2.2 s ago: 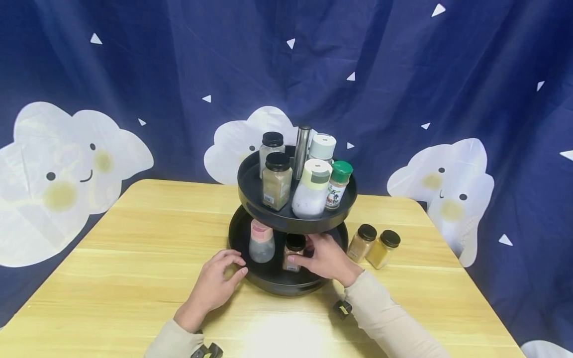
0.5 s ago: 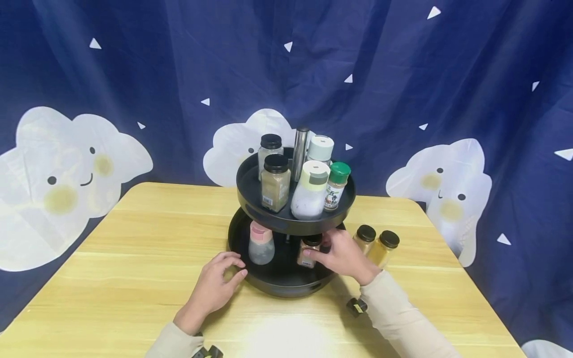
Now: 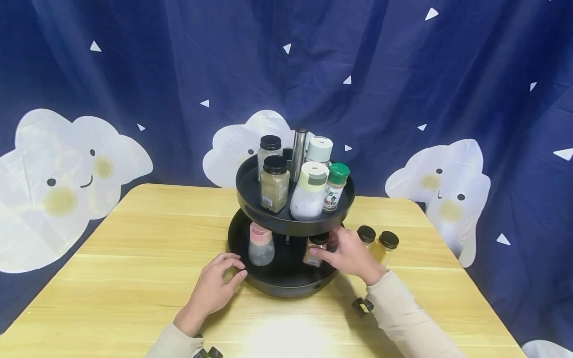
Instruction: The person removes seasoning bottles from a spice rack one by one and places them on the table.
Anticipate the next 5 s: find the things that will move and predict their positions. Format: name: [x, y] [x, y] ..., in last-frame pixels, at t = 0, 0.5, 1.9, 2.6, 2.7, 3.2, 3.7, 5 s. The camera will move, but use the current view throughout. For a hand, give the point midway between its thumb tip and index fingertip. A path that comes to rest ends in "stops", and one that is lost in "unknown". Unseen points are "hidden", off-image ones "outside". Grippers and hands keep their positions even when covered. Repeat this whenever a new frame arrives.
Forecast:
black-lidded jar of brown spice: [316, 250] [322, 247] [339, 242] [350, 239] [352, 239] [358, 241] [361, 247] [356, 260]
right hand: [314, 243] [320, 239] [340, 237] [353, 236] [354, 236] [361, 238] [364, 243] [359, 258]

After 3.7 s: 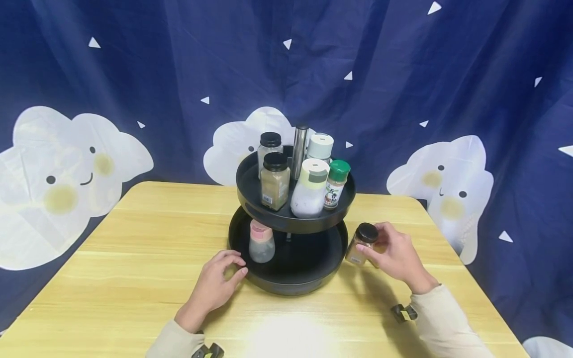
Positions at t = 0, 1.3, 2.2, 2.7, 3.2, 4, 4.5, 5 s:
black-lidded jar of brown spice: [362, 245] [357, 258] stops
right hand: [364, 241] [359, 255] [359, 258] [362, 254] [348, 254] [318, 273] [307, 285] unknown

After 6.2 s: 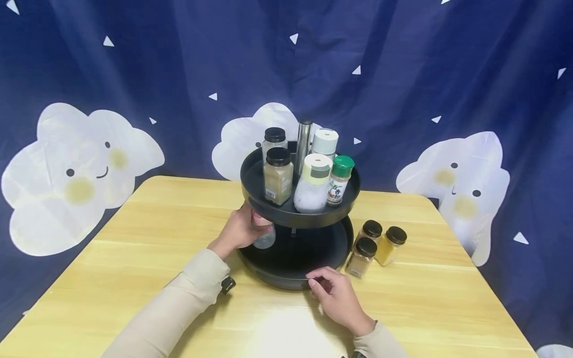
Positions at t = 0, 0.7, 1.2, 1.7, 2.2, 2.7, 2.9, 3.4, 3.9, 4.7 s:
pink-capped glass shaker: [263, 230] [263, 230] [263, 230] [261, 226] [258, 223] [253, 221] [252, 219] [247, 216] [243, 211] [232, 207]
left hand: [262, 217] [261, 219] [262, 218] [259, 214] [254, 210] [252, 208] [251, 206] [246, 203] [240, 199] [228, 197]

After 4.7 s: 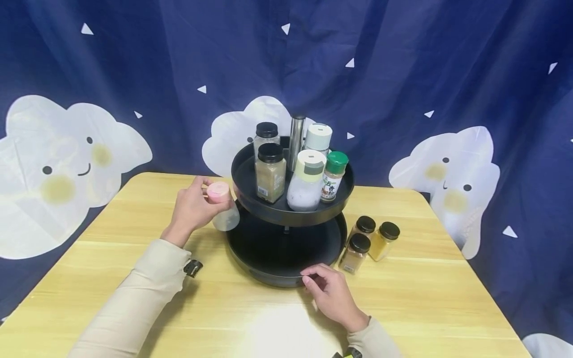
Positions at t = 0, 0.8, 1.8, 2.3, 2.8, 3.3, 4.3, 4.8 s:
pink-capped glass shaker: [223, 207] [212, 207] [206, 216] [208, 221] stops
left hand: [218, 195] [207, 195] [200, 204] [201, 209] stops

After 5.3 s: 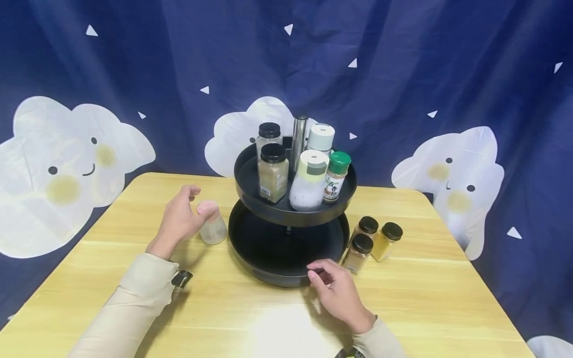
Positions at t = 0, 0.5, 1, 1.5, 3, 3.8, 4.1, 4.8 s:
black-lidded jar of pale gray seasoning: [269, 142] [269, 142] [269, 142] [269, 142] [269, 142] [269, 142] [269, 142] [270, 168]
left hand: [203, 199] [218, 185] [251, 201] [253, 202] [254, 196] [256, 158] [261, 155] [266, 160]
right hand: [307, 274] [315, 254] [297, 227] [269, 212] [340, 207] stops

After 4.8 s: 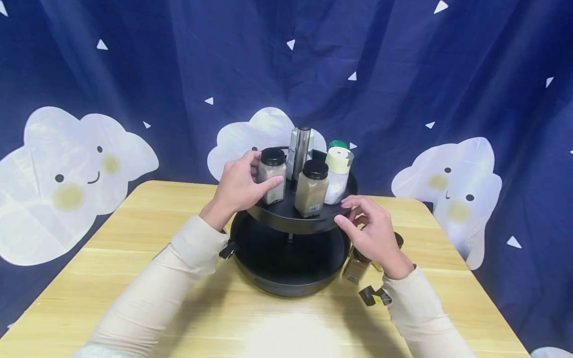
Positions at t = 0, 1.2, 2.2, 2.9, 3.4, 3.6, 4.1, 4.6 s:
black-lidded jar of pale gray seasoning: [272, 176] [271, 174] [264, 166] [255, 161] [245, 156] [242, 156] [227, 153] [211, 155]
left hand: [269, 168] [269, 166] [262, 159] [253, 153] [242, 147] [239, 146] [225, 145] [207, 148]

